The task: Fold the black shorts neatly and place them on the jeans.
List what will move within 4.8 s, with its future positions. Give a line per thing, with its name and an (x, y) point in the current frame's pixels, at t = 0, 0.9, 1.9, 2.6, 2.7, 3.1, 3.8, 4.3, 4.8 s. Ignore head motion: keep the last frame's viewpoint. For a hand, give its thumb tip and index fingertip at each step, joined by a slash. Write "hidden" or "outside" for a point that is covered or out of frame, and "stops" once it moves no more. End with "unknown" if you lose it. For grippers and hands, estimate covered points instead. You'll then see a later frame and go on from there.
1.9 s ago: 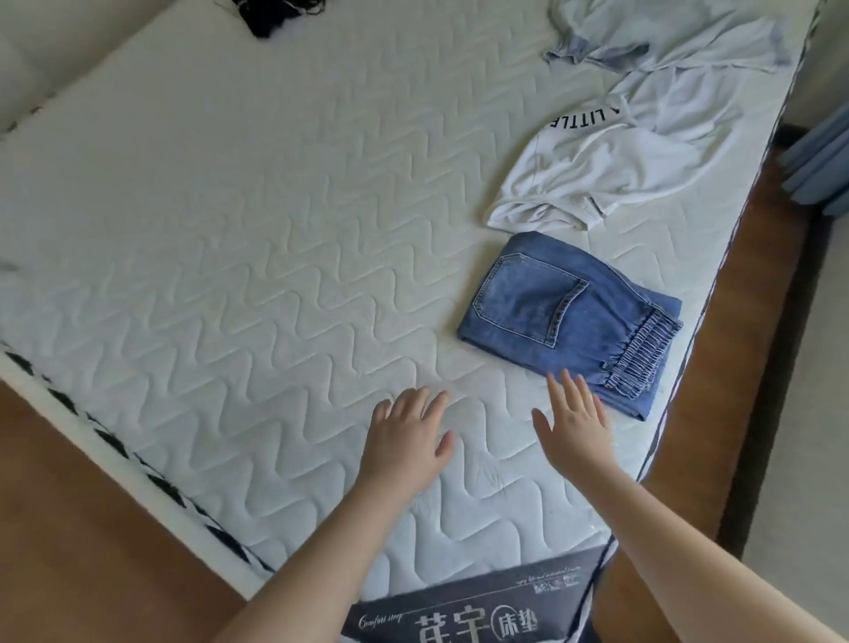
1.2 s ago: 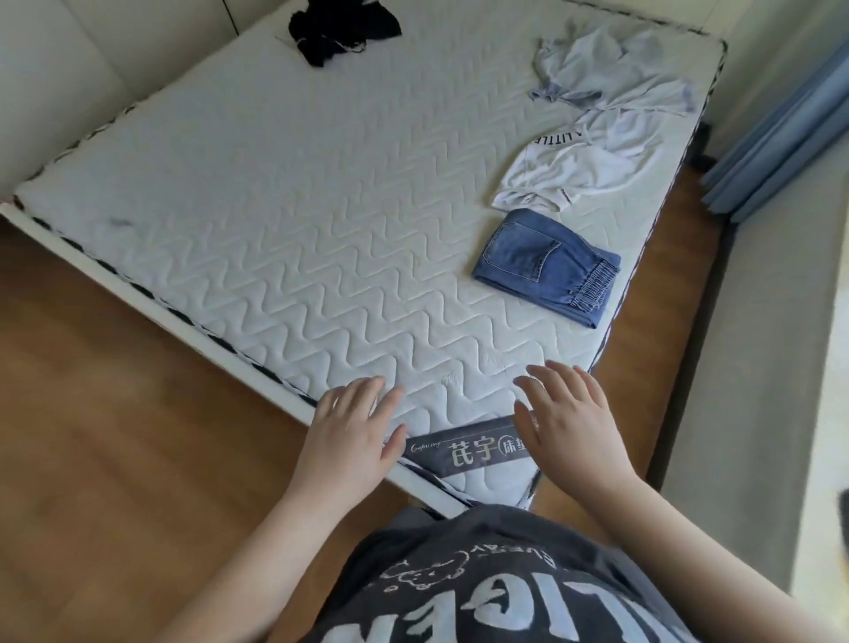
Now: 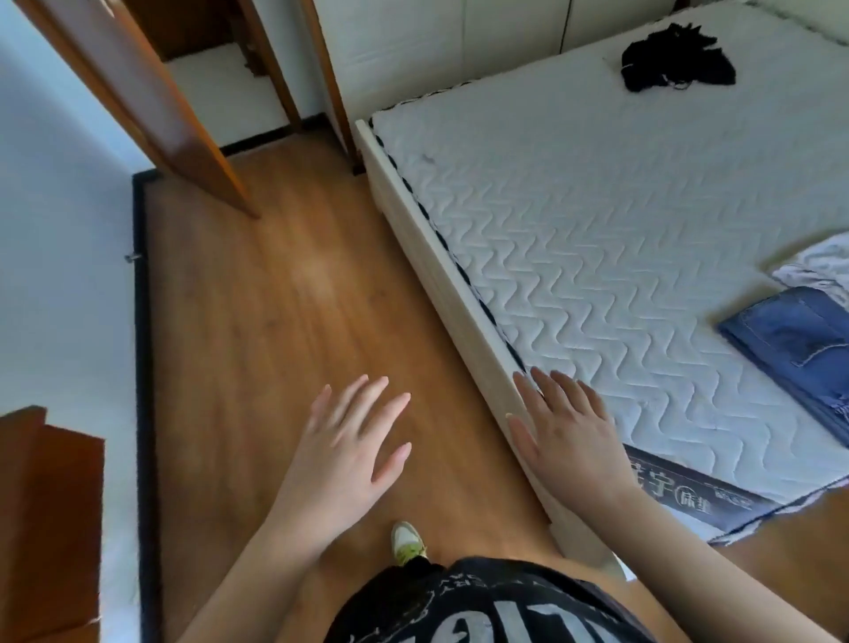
left hand: (404, 441)/(400, 399) (246, 278)/(240, 259) (179, 118)/(180, 123) (222, 12)/(224, 15) outside/(225, 3) outside outside outside outside
right hand: (514, 415)/(525, 383) (320, 267)/(332, 251) (230, 101)/(242, 101) (255, 18)/(268, 31) (257, 10)/(269, 20) outside/(275, 6) outside outside outside

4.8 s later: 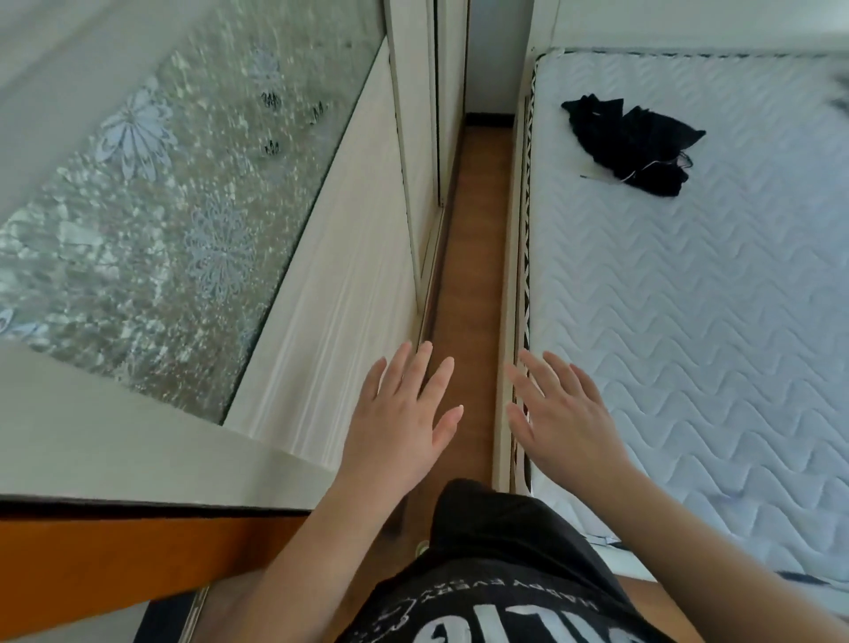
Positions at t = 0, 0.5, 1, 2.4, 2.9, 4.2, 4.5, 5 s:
black shorts: (634, 143) (634, 143) (634, 143) (634, 143) (634, 143) (643, 113) (662, 84) (664, 125)
left hand: (457, 404)/(447, 355) (489, 300)/(476, 268) (515, 190)/(510, 171) (630, 68)/(641, 60) (636, 78)/(651, 74) (643, 119)/(645, 125) (680, 59)/(687, 57) outside
right hand: (514, 403)/(515, 368) (517, 301)/(517, 279) (566, 215)/(569, 200) (675, 83)/(689, 80) (667, 86)/(683, 84) (647, 140)/(664, 136) (637, 140)/(668, 140) (676, 142)/(675, 140)

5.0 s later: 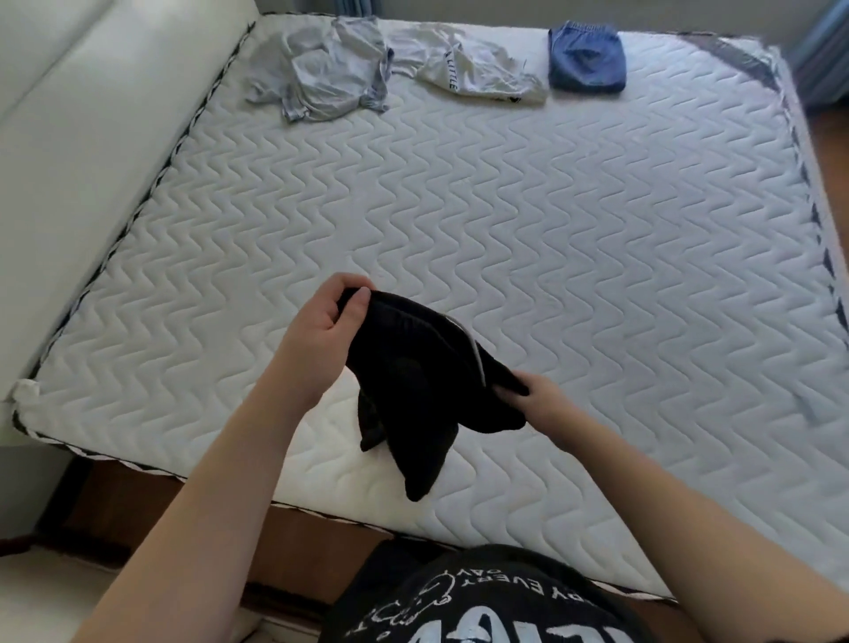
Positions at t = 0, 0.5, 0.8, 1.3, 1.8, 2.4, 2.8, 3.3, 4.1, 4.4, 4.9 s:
black shorts: (422, 378) (488, 413) (494, 413) (467, 412) (471, 417) (460, 380) (494, 365) (523, 354) (563, 379) (572, 379) (580, 384)
left hand: (364, 289)/(380, 294) (469, 315)/(492, 324) (512, 331)/(531, 345) (464, 328)/(468, 342) (470, 329)/(475, 343) (417, 288)/(423, 277) (393, 320)/(416, 299) (397, 274)/(451, 258) (525, 343)/(563, 343) (577, 296)/(632, 261) (581, 354)/(610, 340)
right hand: (489, 389)/(484, 387) (549, 400)/(549, 401) (533, 389)/(535, 376) (563, 355)/(544, 363) (553, 383)/(550, 374) (593, 384)/(590, 375) (684, 359)/(672, 314) (695, 318)/(700, 299) (692, 274)/(738, 227) (664, 297)/(686, 232) (629, 299)/(645, 280)

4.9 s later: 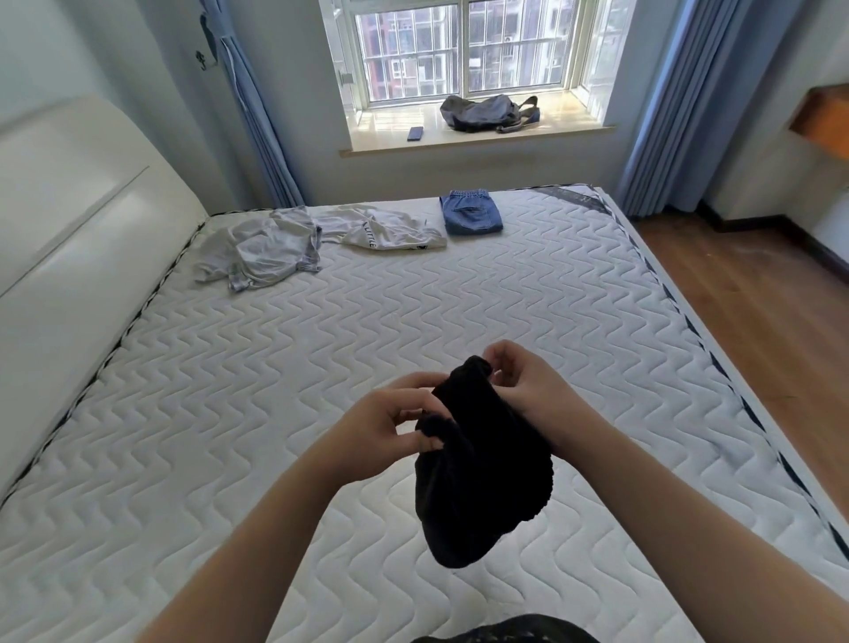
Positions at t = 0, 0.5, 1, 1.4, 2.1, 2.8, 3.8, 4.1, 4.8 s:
black shorts: (480, 467) (457, 472) (430, 461) (452, 446) (419, 459) (473, 442) (489, 393) (496, 387) (505, 414)
left hand: (444, 438)/(459, 422) (441, 424)/(445, 411) (429, 417)/(431, 403) (403, 439)/(395, 432) (398, 405)/(391, 406) (417, 391)/(406, 312) (464, 346)/(472, 338) (467, 333)/(480, 320) (412, 370)/(428, 348)
right hand: (469, 389)/(477, 374) (495, 370)/(482, 368) (481, 418)/(457, 407) (516, 407)/(499, 410) (476, 438)/(496, 420) (481, 380)/(498, 326) (573, 415)/(548, 429) (577, 421)/(546, 429) (604, 398)/(587, 410)

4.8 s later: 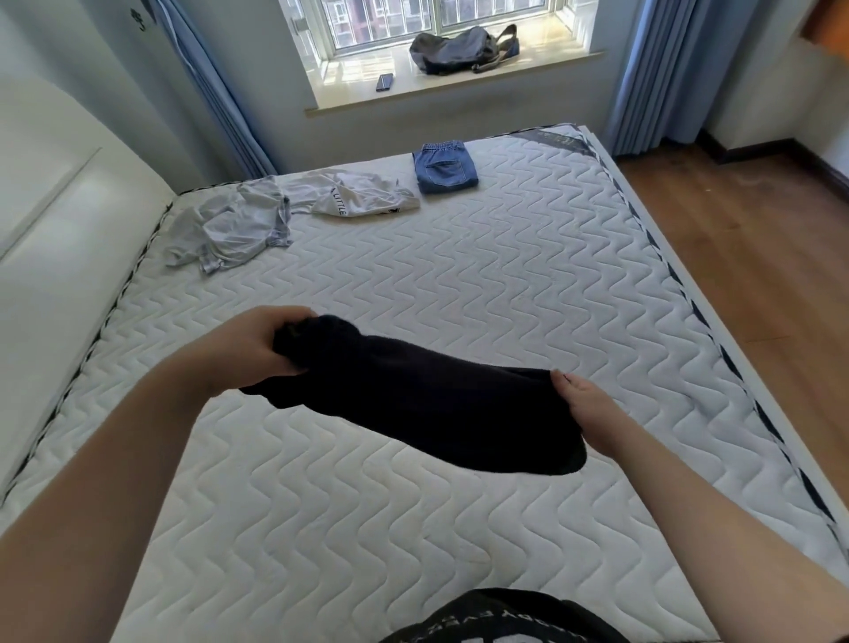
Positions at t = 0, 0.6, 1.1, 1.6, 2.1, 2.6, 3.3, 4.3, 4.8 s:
black shorts: (431, 398) (459, 399) (470, 386) (481, 398) (449, 434) (401, 491) (318, 495) (324, 473) (325, 474)
left hand: (308, 366)/(329, 340) (333, 389)/(347, 359) (375, 374)/(377, 368) (348, 427)/(365, 398) (327, 458)/(327, 428) (287, 507)/(280, 491) (223, 523)/(223, 514) (234, 510)/(212, 498) (351, 430)/(356, 407)
right hand: (547, 369)/(532, 381) (572, 338)/(563, 322) (578, 333)/(572, 310) (578, 335)/(571, 313) (552, 382)/(551, 375) (501, 425)/(493, 408) (353, 416)/(352, 414) (383, 422)/(390, 414) (377, 437)/(380, 437)

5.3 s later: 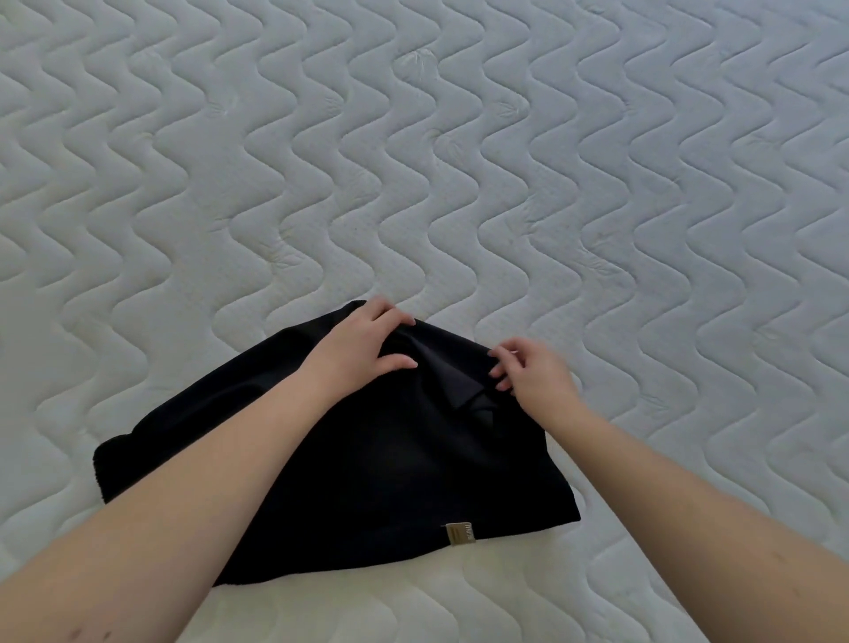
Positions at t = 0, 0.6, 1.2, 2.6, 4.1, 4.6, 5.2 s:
black shorts: (358, 451) (357, 443) (358, 444) (354, 438) (349, 435) (353, 438) (367, 426)
left hand: (413, 357)/(410, 323) (381, 297)/(376, 282) (361, 294)/(360, 294) (400, 320)/(409, 300) (377, 288)/(358, 289) (447, 302)/(430, 306) (491, 294)/(473, 287)
right hand: (495, 352)/(490, 363) (502, 315)/(513, 290) (472, 311)/(493, 280) (521, 330)/(519, 299) (494, 276)/(499, 275) (490, 309)/(489, 287) (530, 448)/(551, 471)

